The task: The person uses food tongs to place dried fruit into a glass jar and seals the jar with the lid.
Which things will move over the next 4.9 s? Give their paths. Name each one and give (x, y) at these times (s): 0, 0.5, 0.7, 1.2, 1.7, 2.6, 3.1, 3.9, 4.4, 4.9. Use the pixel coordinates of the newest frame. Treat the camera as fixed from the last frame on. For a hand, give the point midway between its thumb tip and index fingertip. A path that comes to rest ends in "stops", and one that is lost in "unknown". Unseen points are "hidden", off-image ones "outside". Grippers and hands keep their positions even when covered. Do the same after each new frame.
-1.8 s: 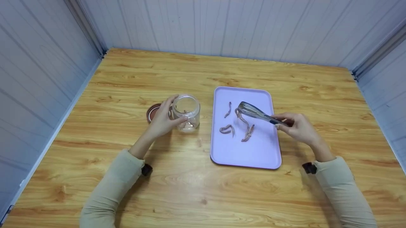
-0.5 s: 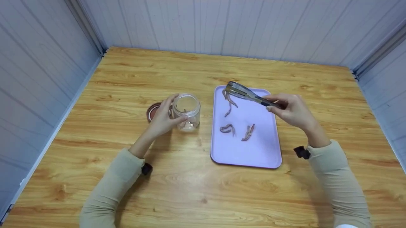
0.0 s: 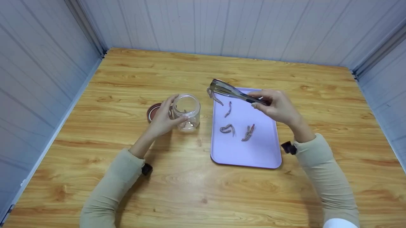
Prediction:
metal food tongs: (235, 92) (222, 93) (218, 92) (210, 94) (212, 96) (246, 91) (249, 102) (247, 110) stops
long folded dried fruit strip: (213, 96) (200, 96) (196, 95) (187, 96) hidden hidden hidden hidden hidden hidden
right hand: (248, 100) (235, 100) (230, 99) (220, 100) (222, 101) (253, 99) (257, 108) (255, 115) (254, 115) (252, 116)

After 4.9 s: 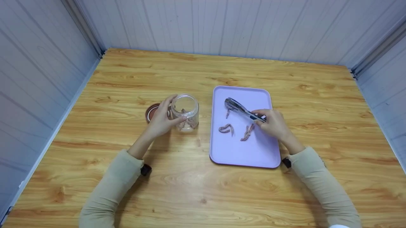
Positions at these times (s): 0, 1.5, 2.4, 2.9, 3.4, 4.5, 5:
metal food tongs: (244, 110) (243, 111) (244, 114) (250, 107) (248, 98) (214, 99) (213, 100)
short thin dried fruit strip: (228, 113) (226, 112) (226, 112) (231, 103) (227, 94) (191, 97) hidden
right hand: (251, 116) (252, 117) (252, 119) (258, 113) (256, 105) (225, 104) (223, 105)

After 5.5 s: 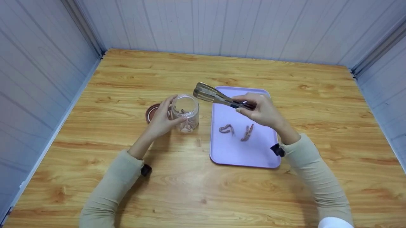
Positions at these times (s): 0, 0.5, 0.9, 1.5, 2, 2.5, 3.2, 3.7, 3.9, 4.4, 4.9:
metal food tongs: (221, 98) (239, 112) (249, 123) (252, 125) (251, 126) (252, 126) (255, 123) (257, 113) (256, 109) (250, 100) (237, 94)
curled dried fruit strip: (226, 129) (226, 129) (226, 129) (226, 129) (226, 129) (227, 128) (229, 124) (230, 112) (229, 107) (220, 99) (207, 92)
right hand: (232, 104) (250, 117) (258, 126) (263, 128) (261, 129) (262, 130) (265, 127) (269, 117) (268, 114) (261, 106) (248, 101)

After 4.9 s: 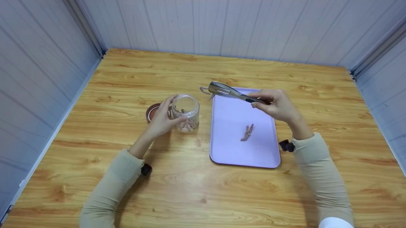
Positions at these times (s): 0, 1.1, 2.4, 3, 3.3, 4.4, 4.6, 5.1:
metal food tongs: (237, 94) (215, 104) (256, 113) (274, 125) (275, 128) (273, 127) (273, 125) (275, 122)
curled dried fruit strip: (207, 92) (188, 106) hidden hidden hidden hidden hidden hidden
right hand: (248, 101) (225, 108) (266, 118) (283, 131) (284, 134) (284, 134) (286, 133) (286, 129)

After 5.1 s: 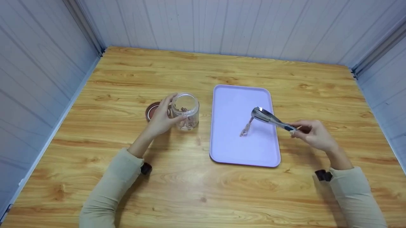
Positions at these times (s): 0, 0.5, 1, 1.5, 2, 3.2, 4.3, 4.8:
metal food tongs: (276, 121) (276, 113) (267, 104) (255, 99) (241, 93) (219, 95) (267, 106) (273, 123)
long hooked dried fruit strip: (248, 127) (248, 116) (240, 109) (228, 106) (212, 100) hidden hidden hidden
right hand: (287, 128) (287, 120) (280, 111) (268, 107) (253, 101) (231, 102) (276, 113) (283, 129)

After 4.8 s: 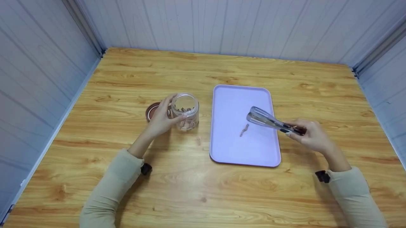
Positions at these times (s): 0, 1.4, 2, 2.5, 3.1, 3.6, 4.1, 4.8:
metal food tongs: (273, 123) (267, 131) (269, 127) (268, 117) (262, 101) (250, 93) (240, 93) (234, 95)
small wavy dried fruit strip: (244, 130) (243, 133) (244, 131) (243, 121) (235, 105) (222, 98) (211, 98) hidden
right hand: (283, 129) (276, 136) (278, 133) (280, 124) (273, 109) (262, 102) (252, 101) (245, 101)

